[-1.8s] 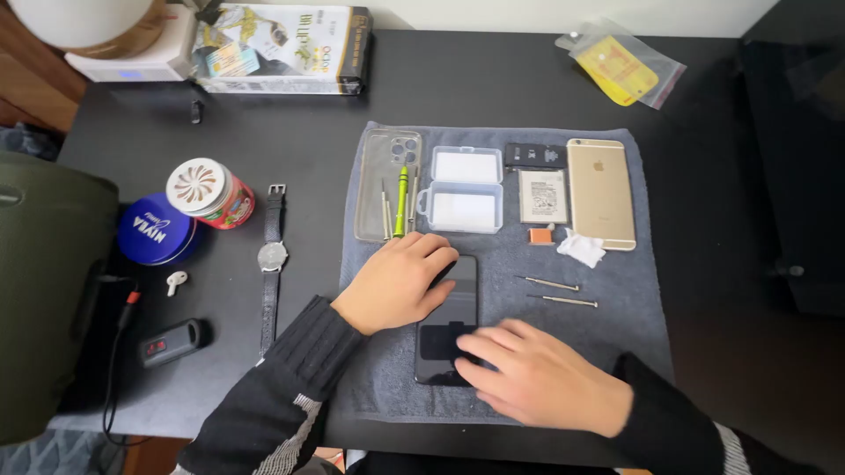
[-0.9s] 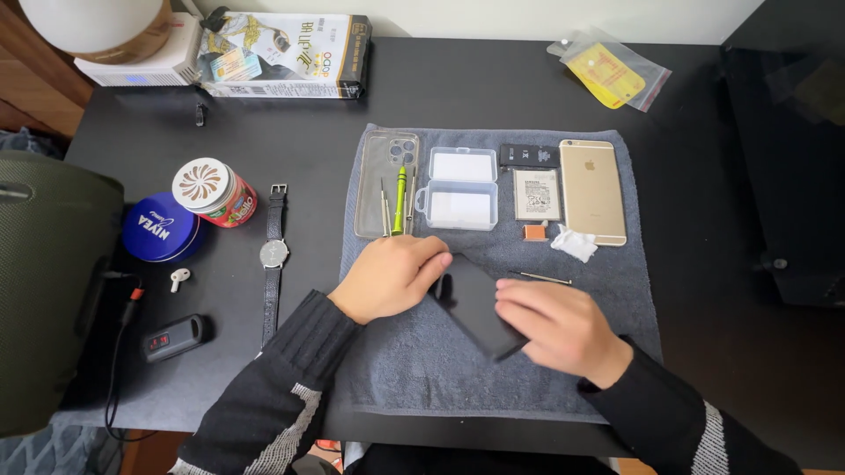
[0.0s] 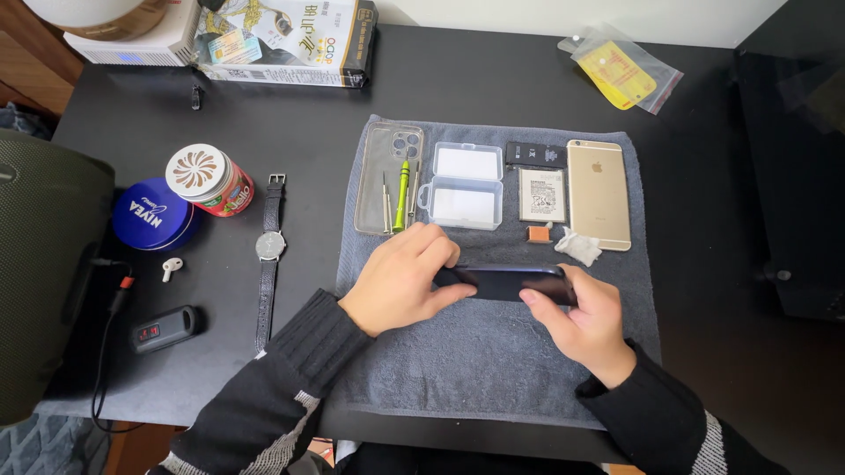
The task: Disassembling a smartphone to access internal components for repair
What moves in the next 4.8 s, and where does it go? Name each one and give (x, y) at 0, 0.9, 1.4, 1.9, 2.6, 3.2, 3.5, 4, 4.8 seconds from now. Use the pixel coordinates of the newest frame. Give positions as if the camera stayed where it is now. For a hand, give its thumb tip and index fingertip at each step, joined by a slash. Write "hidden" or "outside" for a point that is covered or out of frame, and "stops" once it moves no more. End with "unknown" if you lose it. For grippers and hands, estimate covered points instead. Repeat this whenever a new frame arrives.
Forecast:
black smartphone: (504, 284) (553, 297) (498, 306) (500, 309) (497, 317) (501, 315) (486, 301) (476, 303) (468, 329)
left hand: (470, 289)/(448, 265) (479, 297)/(465, 283) (477, 305)/(454, 277) (487, 324)/(463, 291) (477, 319)/(459, 293) (475, 346)/(464, 289) (467, 296)/(475, 266) (452, 294)/(461, 289) (478, 279)/(494, 253)
right hand: (531, 291)/(539, 288) (567, 282)/(589, 267) (491, 340)/(478, 281) (494, 334)/(475, 277) (492, 337)/(472, 282) (500, 361)/(487, 271) (488, 324)/(501, 258) (515, 307)/(505, 297) (521, 310)/(507, 270)

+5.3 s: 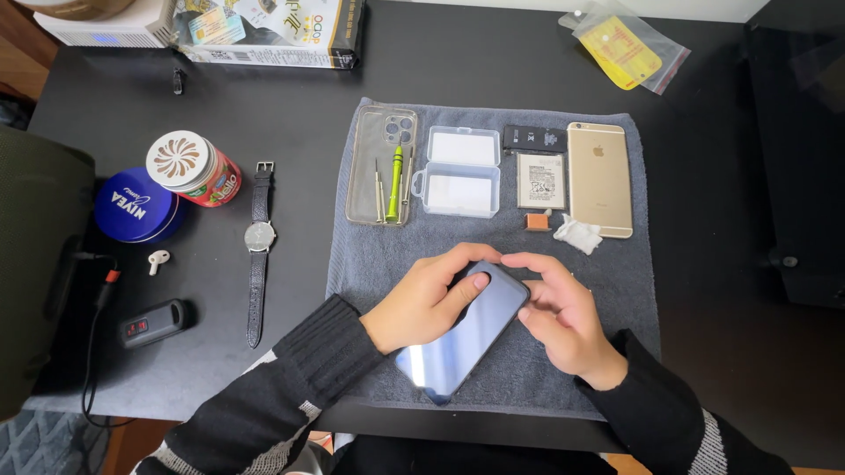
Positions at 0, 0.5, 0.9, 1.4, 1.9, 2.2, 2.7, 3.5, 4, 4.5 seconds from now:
black smartphone: (463, 331) (471, 340) (477, 337) (467, 310) (460, 306) (465, 311) (466, 322) (457, 336) (471, 307) (472, 288)
left hand: (480, 273)/(500, 254) (490, 277)/(512, 265) (485, 270)/(505, 254) (456, 252)/(462, 234) (443, 241)/(450, 221) (446, 246)/(453, 225) (498, 306)/(481, 229) (483, 377)/(511, 247) (487, 346)/(505, 246) (487, 330)/(495, 252)
right hand: (526, 311)/(510, 264) (536, 318)/(521, 275) (532, 320)/(530, 260) (491, 344)/(517, 248) (488, 356)/(504, 253) (486, 355)/(473, 265) (493, 345)/(505, 251) (517, 327)/(516, 239) (519, 316)/(520, 217) (537, 303)/(528, 213)

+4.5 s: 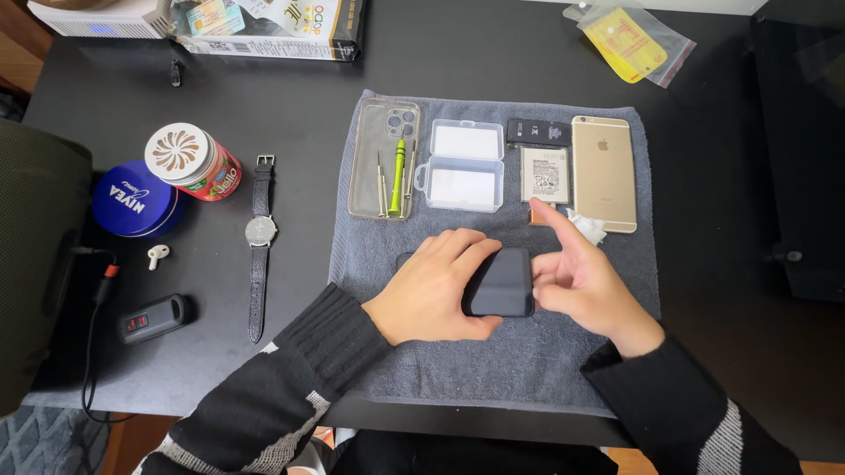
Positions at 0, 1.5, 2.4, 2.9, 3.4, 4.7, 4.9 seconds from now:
black smartphone: (475, 282) (482, 306) (480, 294) (481, 300) (477, 301) (478, 317) (478, 317)
left hand: (491, 324)/(499, 245) (508, 360)/(516, 271) (506, 342)/(519, 250) (508, 346)/(518, 258) (508, 349)/(516, 262) (506, 373)/(529, 281) (505, 374)/(528, 281)
right hand: (541, 297)/(532, 207) (541, 310)/(509, 234) (540, 303)/(514, 232) (536, 308)/(511, 239) (538, 313)/(510, 243) (544, 324)/(500, 248) (545, 330)/(503, 252)

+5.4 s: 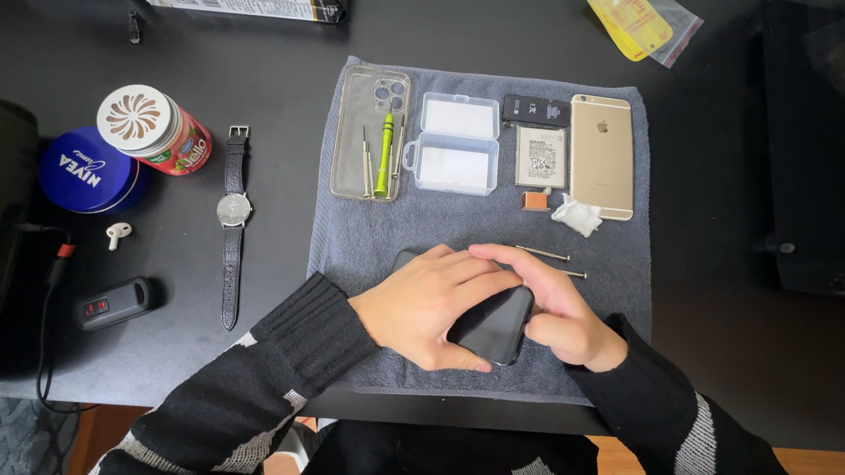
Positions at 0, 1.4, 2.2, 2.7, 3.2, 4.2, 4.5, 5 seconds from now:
black smartphone: (469, 314) (462, 319) (469, 270) (466, 282) (467, 285) (470, 296) (470, 297) (473, 308)
black phone back cover: hidden hidden (491, 272) (473, 284) (474, 286) (475, 297) (476, 299) (481, 311)
left hand: (491, 371)/(522, 279) (474, 376)/(518, 300) (461, 324)/(471, 219) (433, 315)/(459, 248) (432, 315)/(466, 241) (448, 333)/(465, 257) (456, 325)/(446, 268) (459, 291)/(449, 275)
right hand: (529, 330)/(484, 250) (527, 310)/(480, 254) (499, 321)/(498, 232) (475, 319)/(468, 243) (475, 321)/(467, 249) (472, 324)/(459, 258) (473, 327)/(458, 258) (466, 340)/(459, 272)

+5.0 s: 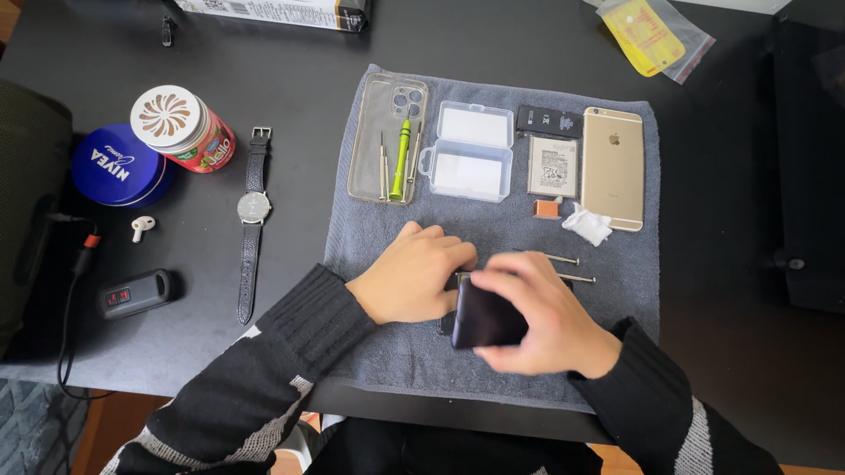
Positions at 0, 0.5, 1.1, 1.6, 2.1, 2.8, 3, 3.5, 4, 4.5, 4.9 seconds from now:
black smartphone: (485, 310) (486, 309) (443, 294) (434, 288) (469, 302) (477, 294) stops
black phone back cover: (494, 313) (564, 312) (699, 329) (620, 312) (630, 300) stops
white battery with yellow edges: hidden (477, 314) (440, 299) (431, 294) (467, 312) (478, 304) (483, 304) (489, 295) (491, 304) (453, 210) (450, 88)
left hand: (471, 294)/(462, 278) (463, 308)/(438, 299) (424, 303)/(415, 290) (422, 282)/(381, 299) (443, 317)/(420, 322) (466, 323)/(478, 267) (464, 339)/(480, 286) (470, 325)/(480, 300) (466, 345)/(486, 296) (427, 215)/(439, 214) (429, 105)/(433, 94)
right hand: (477, 342)/(473, 274) (514, 343)/(560, 261) (713, 404)/(730, 388) (629, 391)/(624, 375) (516, 339)/(506, 284) (500, 339)/(501, 316) (500, 330)/(504, 315) (506, 323)/(515, 315) (502, 328)/(498, 324) (520, 306)/(508, 290) (516, 306)/(507, 291)

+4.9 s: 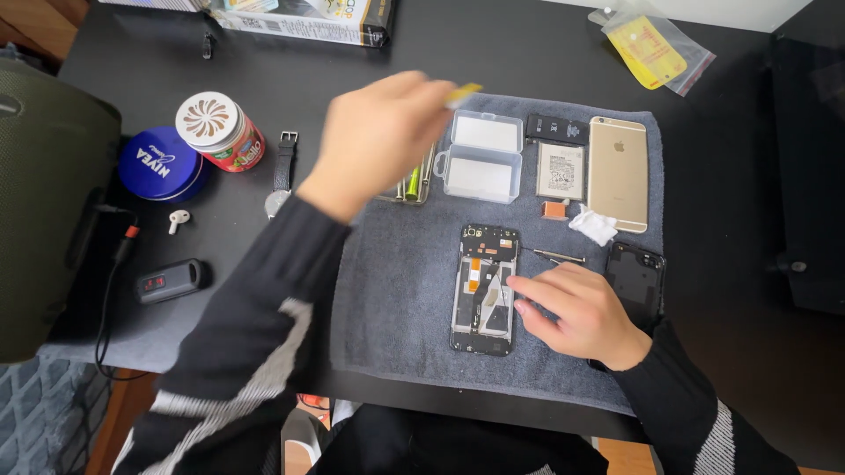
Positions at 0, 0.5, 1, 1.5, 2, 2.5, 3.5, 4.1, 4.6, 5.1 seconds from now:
black phone back cover: (634, 298) (634, 298) (634, 298) (634, 298) (623, 308) (656, 323) (606, 331) stops
white battery with yellow edges: (461, 94) (474, 116) (483, 132) stops
small silver screwdriver: (556, 255) (556, 255) (544, 255) (549, 254) (684, 269) (700, 277) (676, 252) (534, 227) (531, 234) hidden
small silver screwdriver: (565, 264) (565, 264) (565, 264) (565, 264) (565, 264) (576, 270) (580, 239) hidden hidden hidden
left hand: (442, 109)/(445, 98) (522, 152)/(503, 136) (499, 175)/(492, 165) (472, 265)/(475, 230) (466, 259)/(473, 229) (531, 260)/(532, 263) (486, 228)/(475, 217) (466, 268)/(455, 237) stops
right hand: (520, 298)/(512, 283) (526, 293)/(518, 285) (546, 264)/(546, 253) (555, 262)/(550, 256) (658, 266)/(675, 274) (687, 281)/(682, 299) (692, 263)/(690, 259) (542, 218)/(534, 229) (534, 226)/(533, 241) (524, 221)/(528, 234)

